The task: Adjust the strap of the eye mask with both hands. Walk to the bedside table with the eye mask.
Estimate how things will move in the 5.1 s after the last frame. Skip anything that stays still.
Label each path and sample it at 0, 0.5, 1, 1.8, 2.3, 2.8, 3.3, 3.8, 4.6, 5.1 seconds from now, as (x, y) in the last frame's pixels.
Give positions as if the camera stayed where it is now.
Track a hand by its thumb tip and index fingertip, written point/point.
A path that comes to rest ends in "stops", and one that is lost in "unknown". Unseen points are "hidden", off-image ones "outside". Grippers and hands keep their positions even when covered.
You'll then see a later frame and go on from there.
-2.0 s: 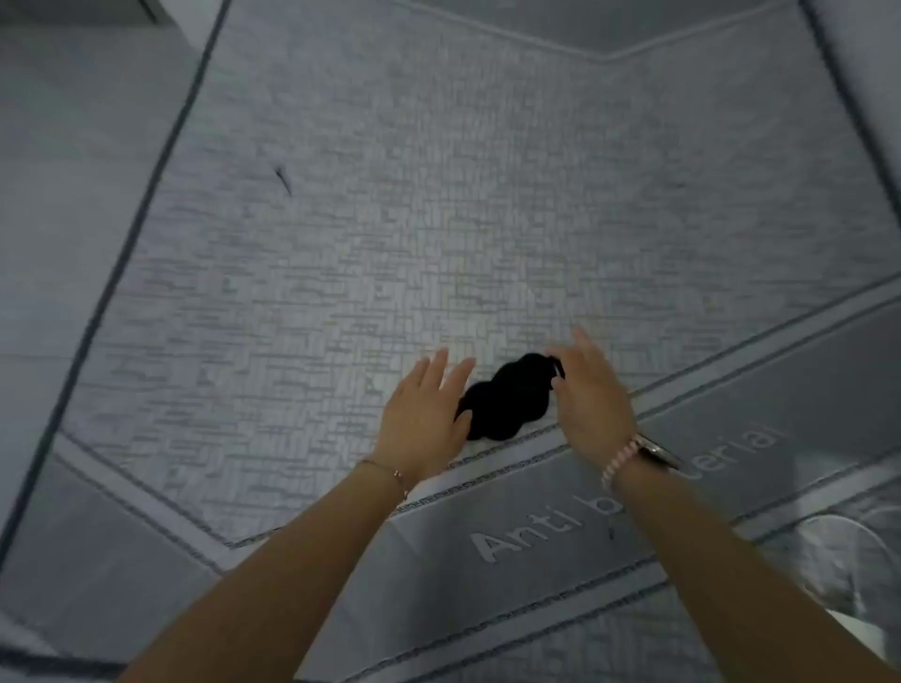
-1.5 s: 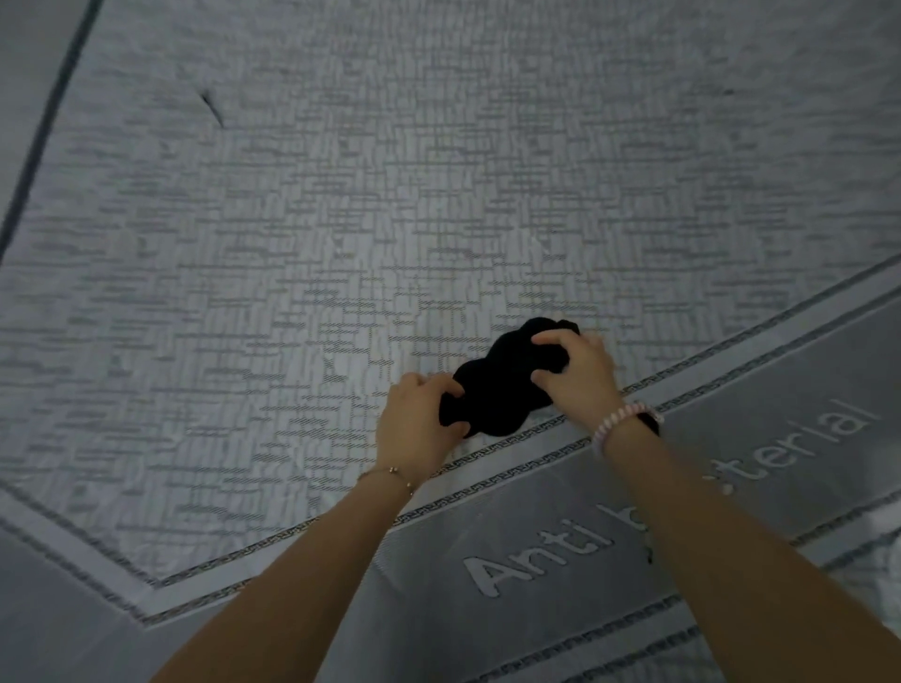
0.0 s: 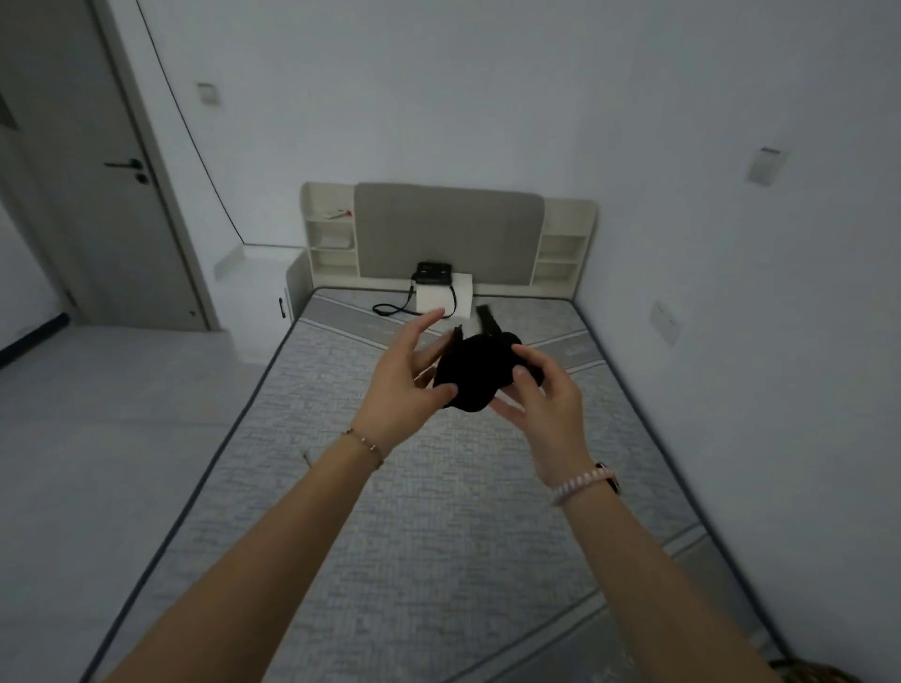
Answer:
black eye mask: (479, 368) (489, 368) (470, 384) (442, 386) (476, 424) (504, 449) (476, 382) (478, 398) outside hidden
left hand: (452, 392)/(447, 317) (461, 375)/(473, 325) (456, 391)/(450, 351) (426, 398)/(423, 352) (461, 428)/(473, 378) (482, 452)/(493, 369) (463, 396)/(447, 350) (455, 419)/(450, 367) outside unknown
right hand: (516, 369)/(509, 352) (486, 376)/(498, 357) (501, 396)/(501, 387) (573, 375)/(573, 356) (478, 423)/(480, 358) (493, 445)/(484, 408) (512, 412)/(523, 374) (494, 422)/(504, 379) outside unknown

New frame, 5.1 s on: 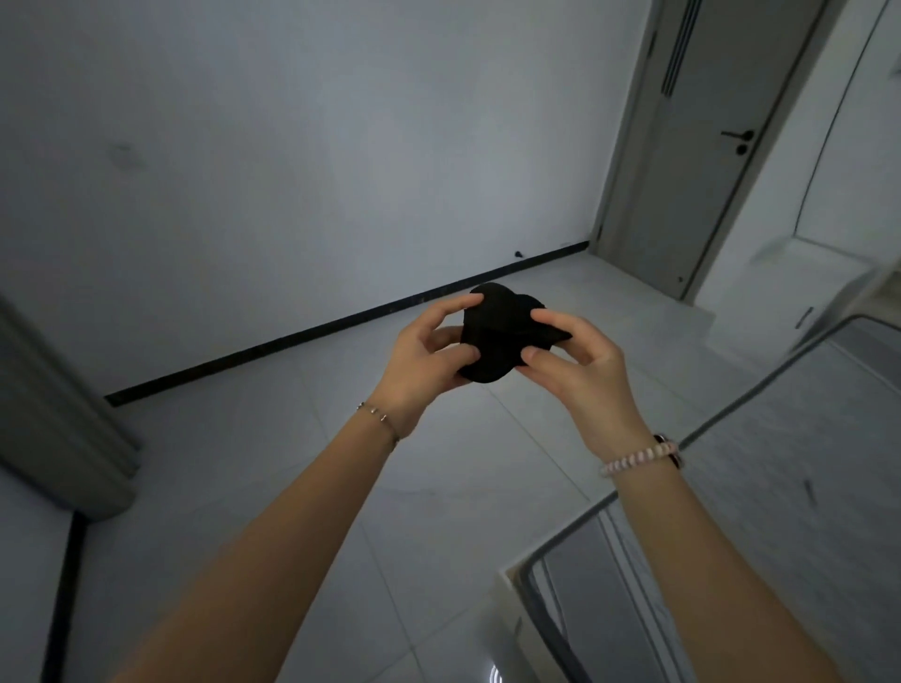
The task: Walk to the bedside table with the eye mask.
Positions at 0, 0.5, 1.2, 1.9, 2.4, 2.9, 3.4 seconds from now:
black eye mask: (503, 331) (501, 224) (640, 186) (786, 170) (859, 166) outside outside
left hand: (472, 355)/(482, 304) (477, 227)/(488, 193) (615, 180)/(634, 159) (762, 163)/(784, 145) (835, 159)/(858, 145) outside outside
right hand: (525, 355)/(531, 319) (511, 234)/(518, 208) (639, 187)/(649, 169) (786, 169)/(800, 158) (858, 165)/(872, 156) outside outside

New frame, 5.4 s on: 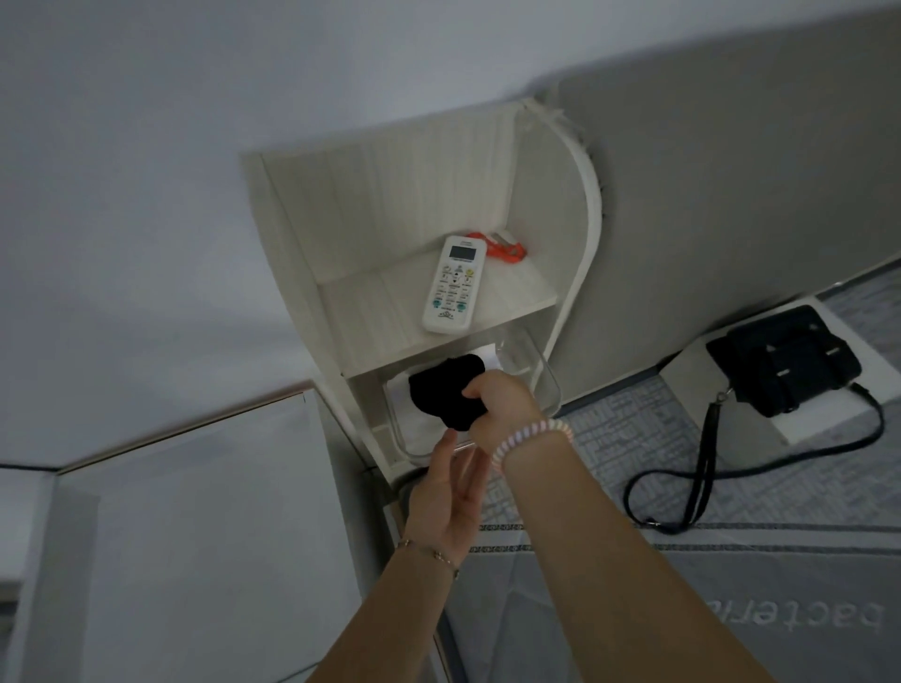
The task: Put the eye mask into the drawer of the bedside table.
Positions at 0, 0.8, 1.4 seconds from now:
black eye mask: (448, 390) (441, 366) (441, 366)
clear plastic drawer tray: (472, 394) (458, 378) (456, 370)
left hand: (459, 436)/(476, 440) (461, 444)/(427, 427) (456, 428)/(436, 411)
right hand: (466, 397)/(469, 393) (479, 450)/(510, 399) (477, 420)/(505, 378)

